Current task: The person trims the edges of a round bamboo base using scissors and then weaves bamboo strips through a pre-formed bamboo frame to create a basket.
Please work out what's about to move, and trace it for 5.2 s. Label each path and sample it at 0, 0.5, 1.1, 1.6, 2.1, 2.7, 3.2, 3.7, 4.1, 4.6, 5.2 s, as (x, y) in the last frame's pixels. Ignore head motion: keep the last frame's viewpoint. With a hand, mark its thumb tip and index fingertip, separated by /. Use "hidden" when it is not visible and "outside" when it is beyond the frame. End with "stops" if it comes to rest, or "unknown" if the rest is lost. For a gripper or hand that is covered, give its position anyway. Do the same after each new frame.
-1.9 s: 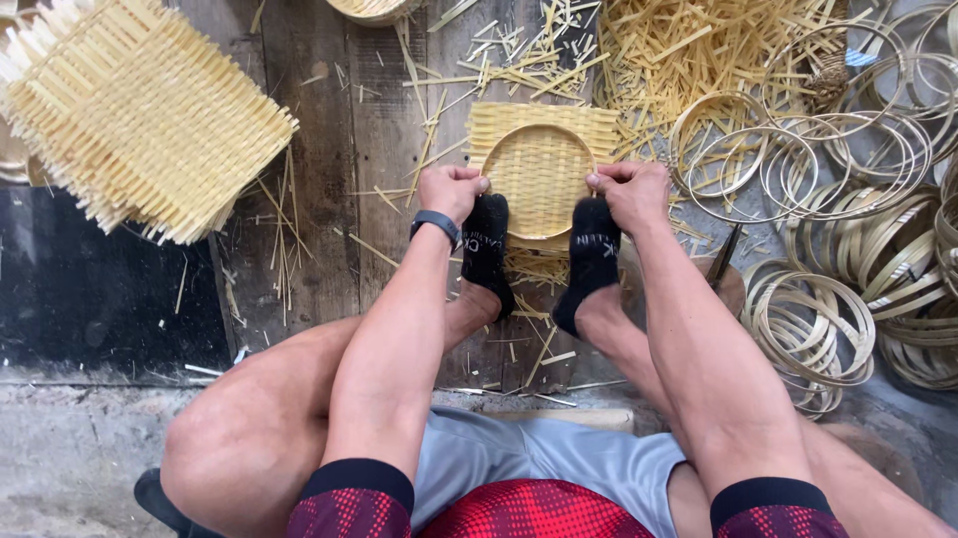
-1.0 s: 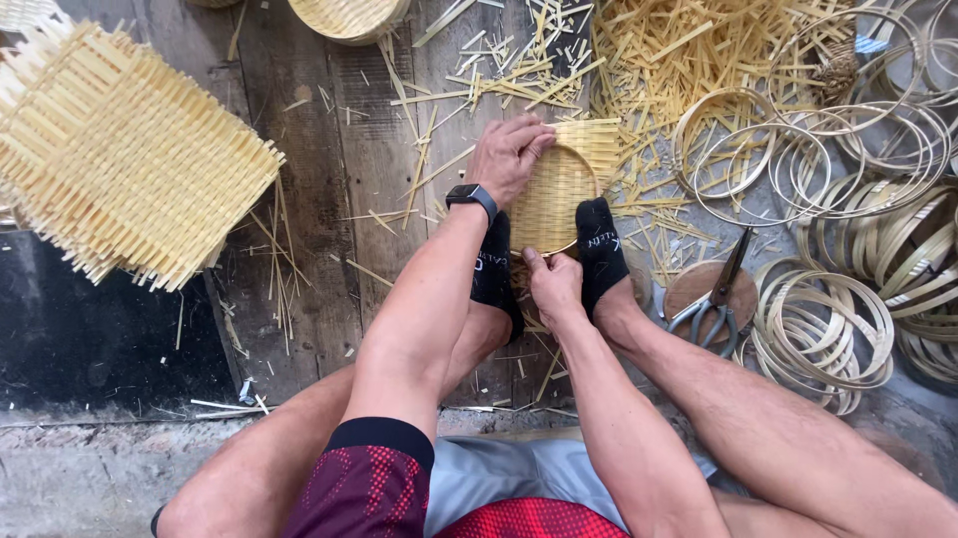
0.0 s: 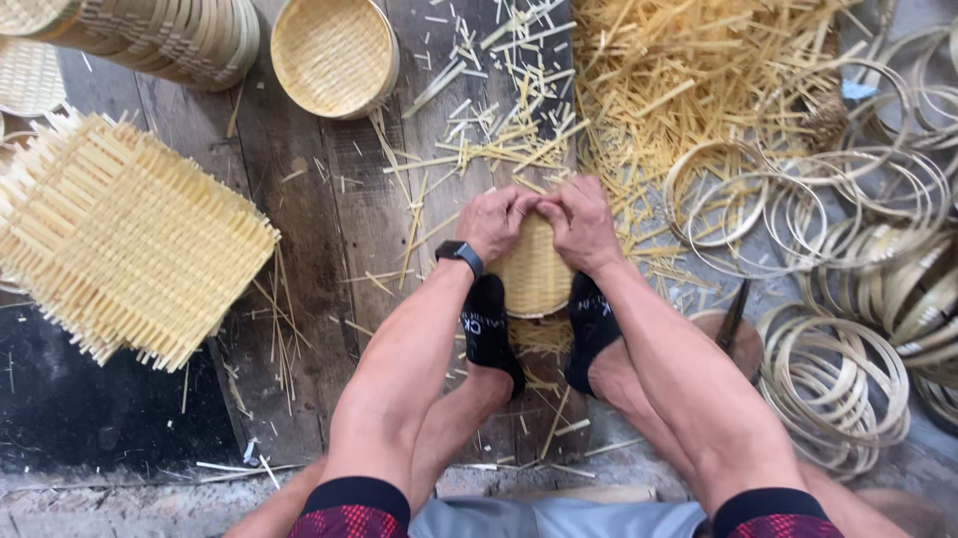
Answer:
large grey-handled scissors: (730, 321) (730, 321) (725, 364) (707, 374) (697, 336) (651, 277) (605, 263) (614, 249) stops
round wooden mold with block handle: hidden hidden (521, 267) (536, 257) (529, 242) (534, 258) (534, 262) (542, 256) (543, 253) (552, 245) (541, 254)
woven bamboo mat: (533, 263) (529, 255) (529, 224) (538, 205) (535, 193) (536, 208) (539, 211) (547, 206) (549, 204) (560, 196) (539, 202)
thin bamboo hoop: (531, 257) (530, 252) (524, 272) (540, 260) (531, 243) (535, 259) (536, 262) (545, 256) (546, 253) (555, 245) (544, 254)
left hand: (532, 195)/(530, 194) (524, 195)/(523, 190) (530, 335)/(549, 315) (562, 279)/(529, 227) (566, 275)/(504, 208) (534, 286)/(540, 226) (550, 288)/(554, 231) (560, 291)/(573, 247) (551, 294)/(571, 258) (543, 286)/(550, 215) (550, 290)/(563, 233)
right hand: (541, 202)/(550, 201) (555, 189)/(549, 192) (693, 410)/(731, 397) (680, 410)/(718, 396) (674, 369)/(675, 368) (626, 305)/(637, 313) (624, 286)/(650, 269) (637, 268)/(658, 267) (646, 259)/(658, 260) (652, 259)/(665, 261) (618, 268)/(657, 250)

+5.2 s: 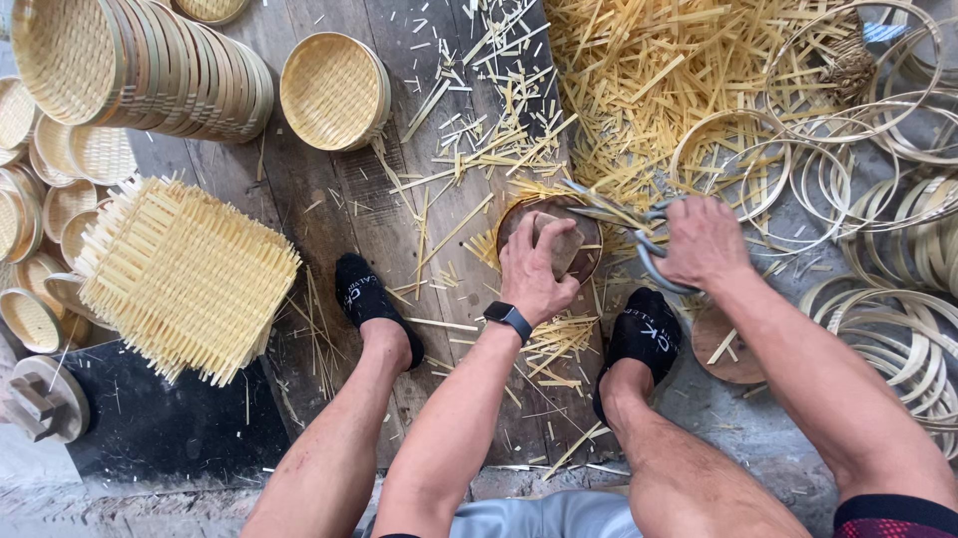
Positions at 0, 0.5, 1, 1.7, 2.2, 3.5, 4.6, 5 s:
round wooden mold with block handle: (549, 244) (553, 245) (556, 246) (550, 245) (546, 250) (571, 283) (556, 272) (572, 277)
woven bamboo mat: (539, 194) (545, 196) (549, 192) hidden hidden hidden hidden (546, 266)
thin bamboo hoop: (549, 244) (553, 245) (556, 246) (551, 245) (546, 250) (573, 276) (555, 273) (555, 273)
left hand: (564, 278)/(567, 221) (548, 291)/(583, 250) (580, 280)/(551, 215) (575, 269)/(522, 205) (564, 279)/(547, 206) (543, 235)/(540, 230) (521, 300)/(534, 298) (550, 297)/(535, 281)
right hand: (641, 246)/(681, 221) (640, 242)/(681, 223) (649, 247)/(679, 224) (684, 228)/(688, 227) (656, 238)/(694, 235) (596, 255)/(601, 245) (591, 293)/(590, 298) (600, 283)/(587, 266)

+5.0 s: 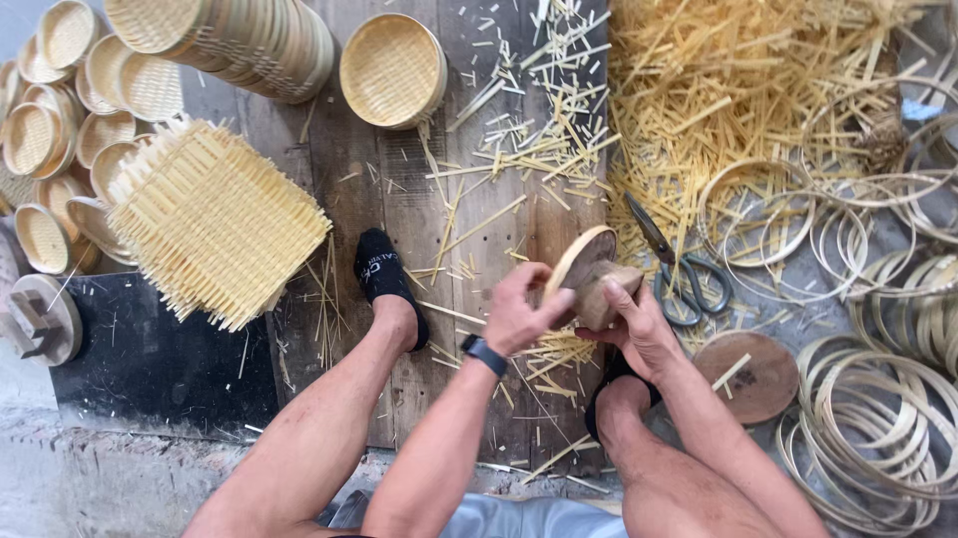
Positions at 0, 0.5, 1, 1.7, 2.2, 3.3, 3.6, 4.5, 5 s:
round wooden mold with block handle: (591, 278) (576, 269) (620, 319) (616, 304) (613, 301) (554, 255) (554, 255) hidden hidden
woven bamboo mat: (570, 260) (560, 235) (526, 247) (385, 53) (398, 63) stops
thin bamboo hoop: (578, 269) (564, 259) (526, 247) (385, 53) (398, 63) stops
woven bamboo mat: (217, 221) (217, 221) (217, 221) (217, 221) (217, 221) (228, 219) (374, 189) (557, 245) (568, 247)
left hand: (566, 293)/(553, 277) (539, 248)/(546, 236) (574, 279)/(558, 250) (411, 108)/(416, 96) (464, 145)/(455, 124) (233, 225)/(239, 221) (399, 236)/(402, 248) (518, 252)/(507, 234) (572, 223)/(565, 186)
right hand: (619, 288)/(605, 271) (581, 295)/(609, 254) (668, 336)/(642, 300) (661, 318)/(642, 291) (657, 315)/(637, 282) (637, 288)/(627, 294) (642, 264)/(612, 268) (646, 246)/(671, 235) (762, 297)/(773, 289)

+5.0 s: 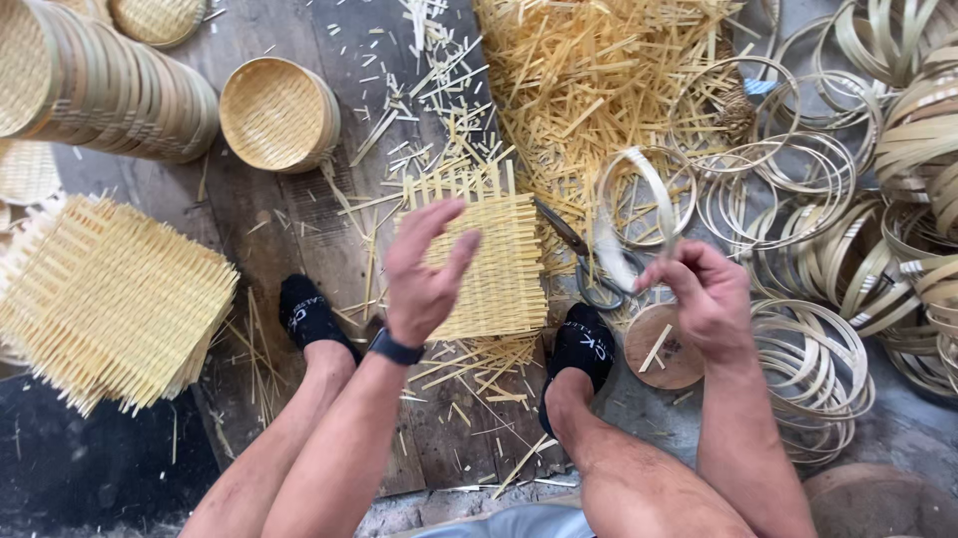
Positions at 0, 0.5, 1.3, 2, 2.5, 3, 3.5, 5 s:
thin bamboo hoop: (635, 221) (558, 326) (542, 312) (534, 331) (493, 263) (484, 267) (485, 262) (493, 265)
left hand: (470, 239)/(458, 206) (519, 262)/(529, 277) (458, 245)/(496, 265) (474, 262)/(462, 287) (446, 263)/(437, 243) (435, 269)/(431, 255) (435, 263)/(432, 260) (478, 209)/(479, 201)
right hand: (654, 274)/(661, 265) (547, 275)/(552, 251) (580, 241)/(588, 225) (572, 251)/(616, 291) (539, 242)/(545, 239) (529, 252)/(535, 242) (531, 247)/(536, 240) (498, 306)/(498, 320)

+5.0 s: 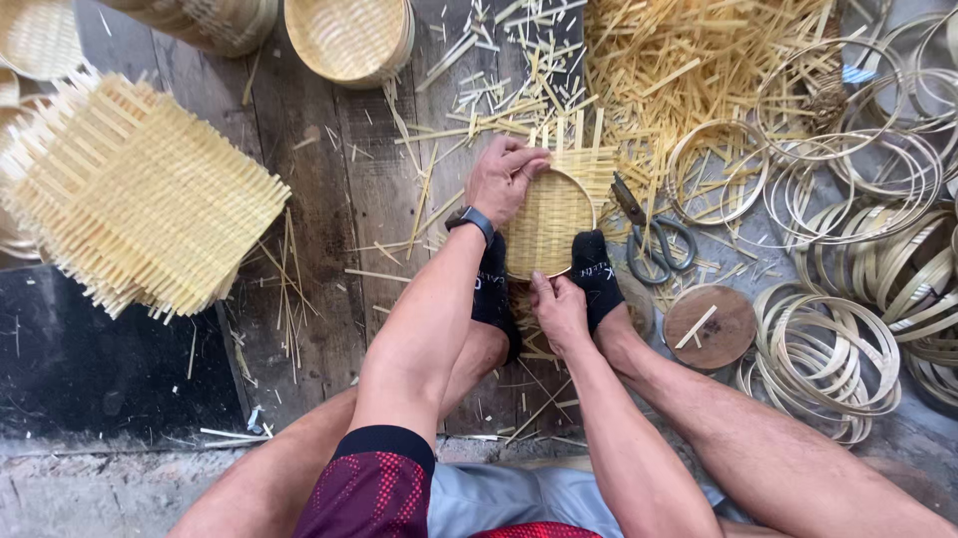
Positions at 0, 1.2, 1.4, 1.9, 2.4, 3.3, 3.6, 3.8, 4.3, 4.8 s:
large grey-handled scissors: (641, 221) (641, 221) (641, 221) (656, 216) (684, 193) (610, 217) (618, 207) (637, 217) (648, 210) (645, 209)
round wooden mold with block handle: hidden (522, 207) (503, 241) (524, 219) (520, 209) (527, 215) (539, 220) stops
woven bamboo mat: (548, 214) (526, 223) (510, 212) (544, 165) (532, 156) (531, 163) (541, 168) (544, 171) (560, 169) (571, 175)
thin bamboo hoop: (543, 224) (522, 211) (503, 241) (524, 219) (520, 209) (527, 215) (539, 220) stops
left hand: (542, 160)/(544, 151) (516, 253)/(523, 242) (486, 323)/(492, 306) (547, 234)/(540, 201) (548, 251)/(526, 189) (563, 237)/(524, 191) (564, 248)/(543, 196) (554, 259)/(549, 205) (550, 247)/(512, 185) (537, 256)/(549, 191)
right hand: (537, 269)/(534, 284) (750, 255)/(754, 237) (662, 275)/(666, 263) (653, 265)/(652, 245) (613, 245)/(613, 243) (607, 249)/(638, 243) (605, 242)/(637, 221) (633, 243)/(652, 230) (624, 246)/(660, 230) (627, 240)/(656, 223)

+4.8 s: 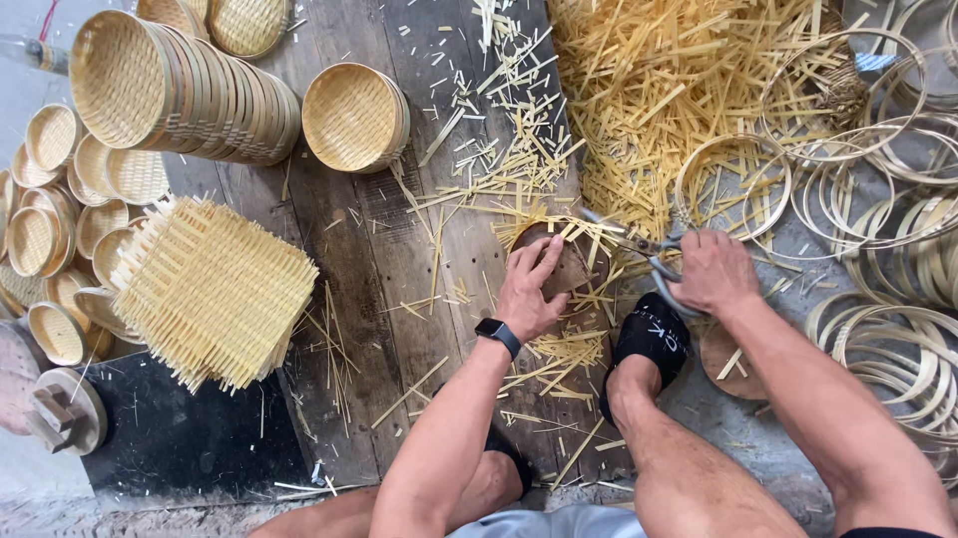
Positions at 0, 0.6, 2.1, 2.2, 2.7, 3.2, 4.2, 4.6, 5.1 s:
large grey-handled scissors: (647, 247) (649, 254) (636, 249) (617, 242) (615, 252) (618, 250) (617, 248) (664, 222) (656, 221)
round wooden mold with block handle: (558, 265) (550, 262) (549, 264) (555, 267) (553, 270) (559, 267) (555, 283) (548, 283) (563, 299)
thin bamboo hoop: (558, 265) (550, 262) (549, 264) (555, 267) (553, 270) (559, 267) (555, 283) (548, 283) (563, 295)
left hand: (562, 296)/(560, 235) (575, 292)/(572, 245) (563, 293)/(527, 232) (565, 297)/(542, 233) (555, 307)/(557, 241) (559, 306)/(560, 240) (538, 315)/(581, 268) (570, 305)/(532, 253) (559, 248)/(551, 244)
right hand: (660, 264)/(689, 242) (656, 281)/(693, 249) (661, 262)/(681, 249) (644, 268)/(669, 241) (633, 280)/(668, 248) (630, 280)/(669, 250) (638, 269)/(663, 242) (668, 265)/(707, 234) (596, 282)/(599, 278)

